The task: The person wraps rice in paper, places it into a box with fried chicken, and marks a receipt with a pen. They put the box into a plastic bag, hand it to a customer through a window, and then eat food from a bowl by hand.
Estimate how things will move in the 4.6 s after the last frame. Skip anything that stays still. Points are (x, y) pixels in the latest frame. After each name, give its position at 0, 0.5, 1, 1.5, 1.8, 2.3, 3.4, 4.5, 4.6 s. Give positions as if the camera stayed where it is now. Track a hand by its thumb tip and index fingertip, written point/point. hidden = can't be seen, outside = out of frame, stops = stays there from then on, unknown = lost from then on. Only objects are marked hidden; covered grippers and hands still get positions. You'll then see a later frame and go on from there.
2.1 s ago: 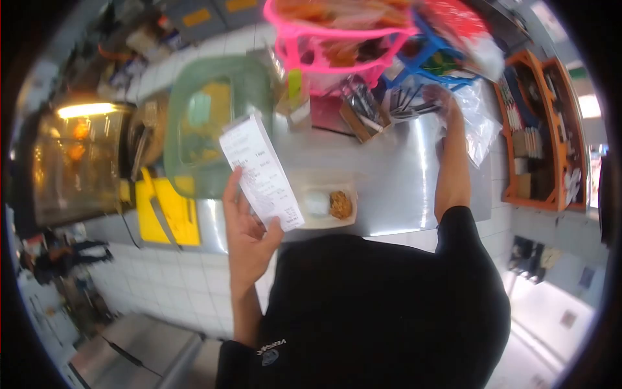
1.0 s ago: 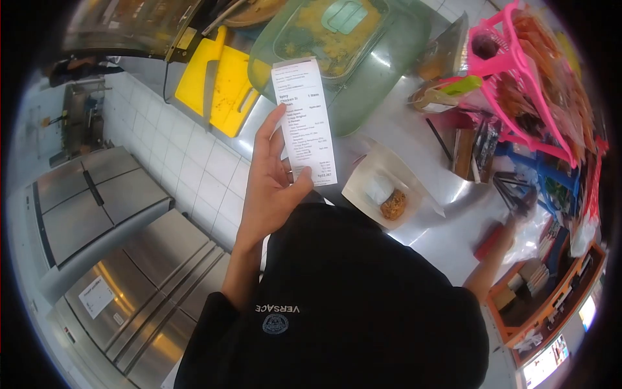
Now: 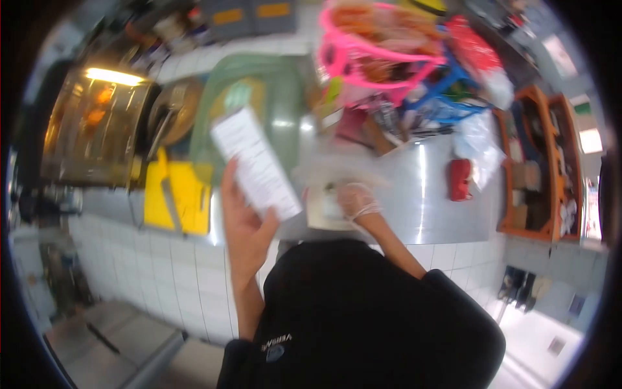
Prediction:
white paper receipt: (256, 163) (283, 163) (276, 170) (300, 152) (294, 161) (252, 190) (288, 210) (288, 216) (288, 216)
red and white plastic pack: (481, 58) (486, 53) (495, 58) (421, 194) stops
brown sauce packet: hidden hidden hidden hidden hidden (525, 44) (316, 200) stops
black pen: (355, 142) (355, 142) (355, 142) (355, 142) (355, 142) (355, 142) (355, 142) (343, 136) (346, 136)
left hand: (276, 211)/(237, 159) (301, 208)/(260, 158) (295, 211)/(253, 165) (316, 192)/(278, 141) (313, 211)/(272, 157) (279, 231)/(232, 185) (298, 225)/(280, 202) (219, 213)/(211, 212) (222, 211)/(211, 210)
right hand: (340, 194)/(345, 192) (468, 62)/(470, 50) (503, 56)/(505, 52) (453, 163)/(452, 163) (485, 46)/(490, 50) (520, 50)/(526, 44) (332, 191)/(337, 186) (349, 141)/(349, 131) (349, 145)/(349, 135)

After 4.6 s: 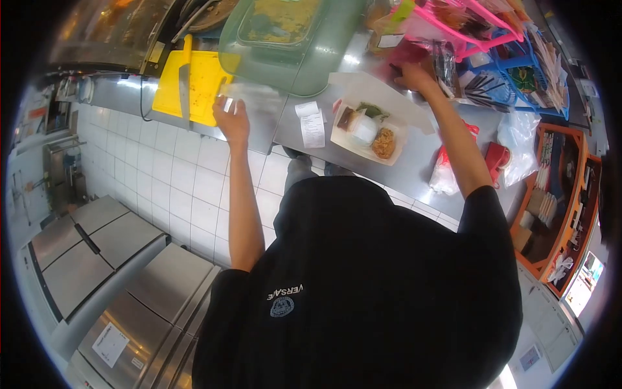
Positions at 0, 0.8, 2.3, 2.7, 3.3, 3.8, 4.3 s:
black pen: (396, 68) (327, 152) (318, 148) (320, 152) (320, 152) (320, 153) (322, 130)
left hand: (239, 100)/(226, 98) (306, 144)/(303, 124) (298, 151)/(295, 119) (297, 152)/(294, 118) (297, 154)/(295, 117) (295, 156)/(295, 117) (301, 147)/(298, 107)
right hand: (397, 78)/(399, 69) (313, 150)/(312, 143) (301, 142)/(303, 141) (303, 145)/(305, 143) (302, 147)/(304, 146) (302, 149)/(305, 149) (311, 144)/(322, 145)

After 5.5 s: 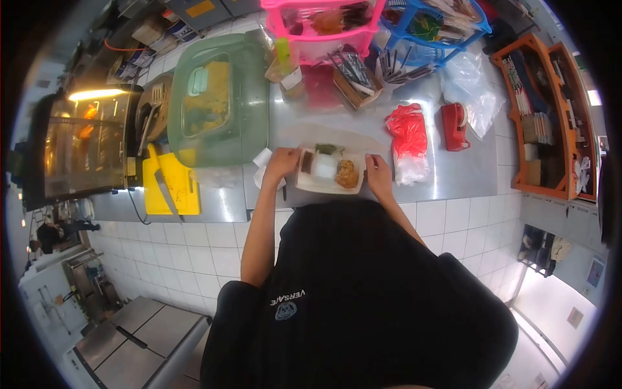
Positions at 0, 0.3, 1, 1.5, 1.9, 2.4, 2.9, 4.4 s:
cardboard takeaway box: (330, 168) (348, 177) (345, 179) (348, 177) (346, 170) (350, 171) (344, 166) (344, 161)
left hand: (301, 148)/(299, 160) (320, 168)/(314, 171) (314, 174)/(316, 168) (327, 188)/(313, 168) (319, 174)/(313, 170) (328, 178)/(318, 169) (342, 179)/(342, 159) (477, 113)/(475, 107)
right hand: (367, 159)/(368, 160) (378, 159)/(379, 161) (371, 165)/(373, 168) (369, 176)/(379, 159) (376, 157)/(375, 161) (379, 164)/(376, 162) (361, 175)/(353, 158) (474, 111)/(471, 109)

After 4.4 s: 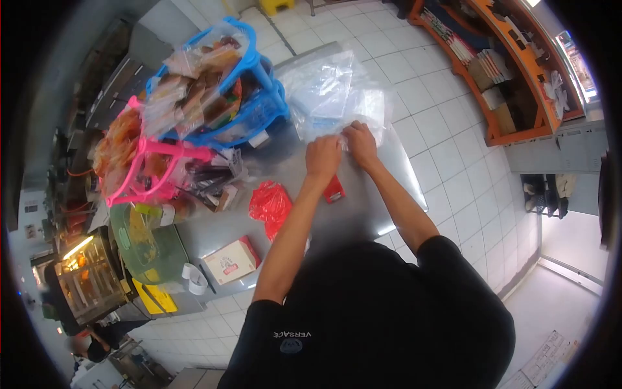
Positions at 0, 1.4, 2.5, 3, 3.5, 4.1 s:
clear plastic carrier bag: (345, 126) (303, 239) (245, 335) (231, 325) (192, 340) (246, 366)
left hand: (338, 148)/(336, 140) (272, 245)/(289, 233) (258, 337)/(251, 345) (203, 341)/(208, 347) (189, 348)/(183, 345) (215, 361)/(218, 360)
right hand: (348, 136)/(345, 135) (307, 221)/(305, 194) (243, 337)/(244, 330) (255, 285)/(260, 280) (200, 354)/(194, 349) (274, 346)/(271, 337)

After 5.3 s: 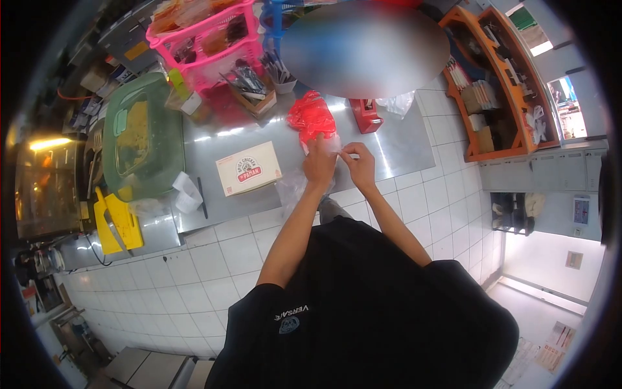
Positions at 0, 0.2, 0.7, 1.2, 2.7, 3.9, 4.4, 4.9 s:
cardboard takeaway box: (249, 168) (249, 168) (249, 168) (249, 168) (249, 168) (249, 210) (262, 190) (258, 183)
clear plastic carrier bag: (296, 190) (295, 191) (297, 192) (298, 193) (271, 215) (242, 203) (262, 183) (247, 166)
thin folded clear plastic glove: hidden (338, 152) (339, 155) (360, 145) (262, 220) hidden hidden hidden
left hand: (336, 152)/(321, 135) (337, 156)/(321, 136) (337, 149)/(318, 140) (332, 146)/(312, 136) (240, 228)/(224, 216) (209, 233)/(183, 197) (212, 210)/(195, 171) (198, 180)/(178, 147)
right hand: (343, 153)/(345, 150) (346, 152)/(347, 151) (351, 148)/(346, 152) (391, 133)/(386, 133) (277, 227)/(257, 212) (273, 230)/(255, 201) (285, 206)/(258, 180) (263, 196)/(250, 175)

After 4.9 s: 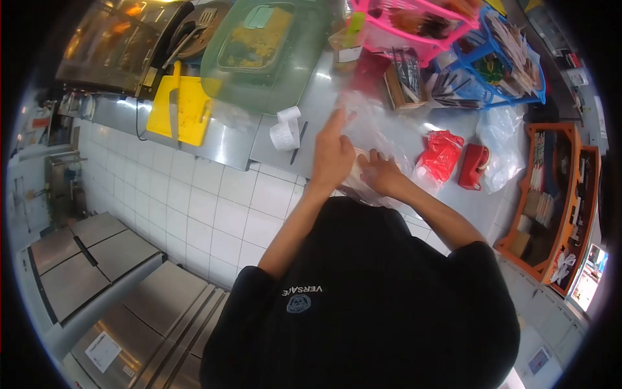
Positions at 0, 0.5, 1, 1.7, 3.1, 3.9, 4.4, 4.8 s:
white paper receipt: (286, 129) (286, 129) (368, 85) (388, 95) (385, 118) (385, 150) stops
cardboard takeaway box: (367, 170) (369, 154) stops
clear plastic carrier bag: (369, 151) (370, 162) (370, 162) (370, 162) (370, 162) (360, 152) (383, 147) (376, 158)
left hand: (341, 146)/(345, 101) (286, 146)/(275, 134) (323, 137)/(323, 106) (371, 116)/(376, 89) (383, 73)/(392, 65) (321, 120)/(315, 118) (407, 175)/(408, 153) (397, 172)/(401, 150)
right hand: (365, 185)/(364, 159) (388, 182)/(404, 178) (375, 70)/(370, 64) (389, 131)/(389, 117) (391, 161)/(395, 153) (386, 152)/(386, 150) (371, 163)/(371, 144) (418, 168)/(428, 163)

